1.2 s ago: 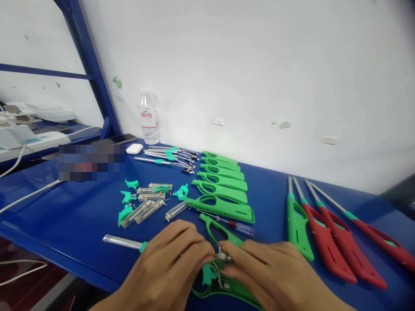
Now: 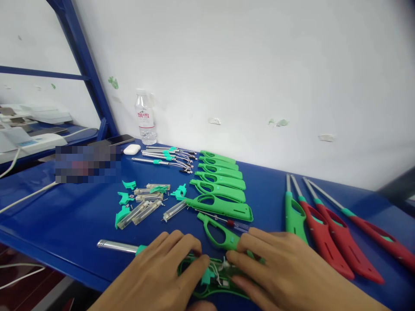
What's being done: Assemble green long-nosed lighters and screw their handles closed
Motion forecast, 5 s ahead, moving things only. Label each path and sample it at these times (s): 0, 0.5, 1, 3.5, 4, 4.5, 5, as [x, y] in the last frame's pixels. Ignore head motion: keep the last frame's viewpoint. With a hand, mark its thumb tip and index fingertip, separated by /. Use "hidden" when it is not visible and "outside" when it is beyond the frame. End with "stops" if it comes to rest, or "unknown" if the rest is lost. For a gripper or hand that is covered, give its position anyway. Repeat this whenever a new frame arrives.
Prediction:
left hand: [212, 285]/[206, 265] [189, 269]/[195, 268] [193, 271]/[195, 269] unknown
right hand: [236, 277]/[236, 271] [228, 276]/[227, 265] [251, 259]/[241, 264] [237, 265]/[222, 256] [235, 270]/[219, 255] [235, 271]/[221, 258] [240, 244]/[233, 241]

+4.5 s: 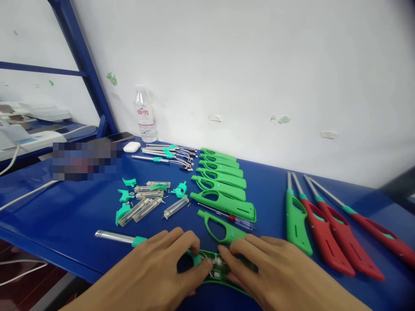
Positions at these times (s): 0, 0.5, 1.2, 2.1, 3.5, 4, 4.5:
green handle cover half: [233, 234] [233, 234] [238, 235] [235, 224] [220, 261] stops
right hand: [236, 268]/[222, 255] [241, 241]/[234, 238] [255, 239]/[241, 234] [277, 244]/[242, 225] [227, 270]/[221, 242] [217, 280]/[220, 250] [226, 275]/[237, 271]

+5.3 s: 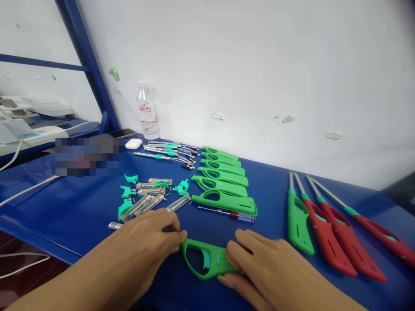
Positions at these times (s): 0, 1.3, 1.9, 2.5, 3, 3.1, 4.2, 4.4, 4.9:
green long-nosed lighter: [215, 263] [228, 262] [230, 255] [231, 253] [235, 257] [234, 258] [225, 242] [223, 242] [229, 248]
green handle cover half: [222, 262] [235, 262] [235, 257] [237, 255] [240, 258] [240, 259] [232, 241] [230, 242] [235, 247]
left hand: [166, 239]/[185, 251] [168, 251]/[200, 251] [199, 242]/[211, 240] [183, 234]/[193, 236] [195, 244]/[208, 239] [195, 246]/[209, 240] [200, 235]/[211, 234] [195, 238]/[208, 237] [203, 253]/[222, 230]
right hand: [224, 275]/[230, 263] [220, 283]/[230, 251] [245, 256]/[227, 251] [243, 257]/[227, 251] [238, 258]/[230, 256] [238, 257]/[232, 258] [237, 257]/[227, 240] [243, 258]/[232, 241] [234, 256]/[233, 254]

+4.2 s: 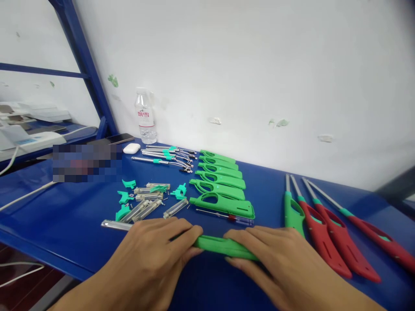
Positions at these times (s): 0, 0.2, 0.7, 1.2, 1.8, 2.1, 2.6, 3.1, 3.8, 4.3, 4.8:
green long-nosed lighter: [222, 246] [220, 247] [225, 252] [221, 251] [212, 252] [209, 255] [211, 257] [207, 245] stops
green handle cover half: [228, 245] [227, 246] [232, 252] [228, 249] [219, 251] [218, 253] [218, 254] [214, 244] stops
left hand: [196, 240]/[207, 239] [192, 243]/[205, 242] [200, 258]/[218, 234] [202, 258]/[207, 239] [188, 239]/[194, 253] [171, 241]/[192, 252] [188, 252]/[194, 258] [178, 234]/[201, 233] [164, 210]/[175, 212] [178, 214]/[190, 208] unknown
right hand: [233, 261]/[224, 244] [238, 262]/[229, 245] [231, 260]/[230, 259] [230, 262]/[226, 246] [228, 254]/[223, 242] [225, 262]/[223, 242] [232, 259]/[226, 256] [247, 224]/[236, 222] [248, 223]/[242, 221] [247, 223]/[244, 221] [249, 222]/[245, 217]

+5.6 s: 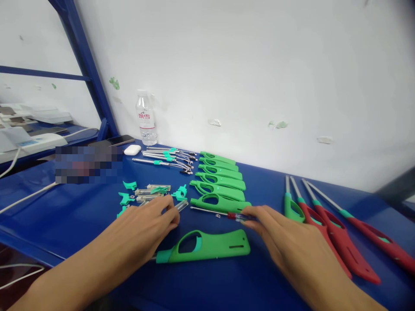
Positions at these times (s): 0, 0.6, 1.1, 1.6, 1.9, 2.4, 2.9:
green long-nosed lighter: [205, 246] [205, 246] [205, 246] [205, 246] [205, 246] [195, 247] [192, 243]
small screwdriver with red and clear handle: [231, 216] [246, 219] [247, 224] [247, 225] [250, 227] [297, 235] [278, 231]
left hand: [164, 220]/[173, 228] [185, 216]/[196, 219] [191, 225]/[204, 230] [193, 226]/[207, 230] [194, 228]/[210, 224] [241, 238]/[266, 226] [240, 233]/[261, 226]
right hand: [251, 222]/[246, 217] [271, 216]/[256, 210] [274, 222]/[258, 215] [279, 226]/[258, 216] [281, 227]/[260, 219] [292, 230]/[297, 217] [278, 226]/[269, 213]

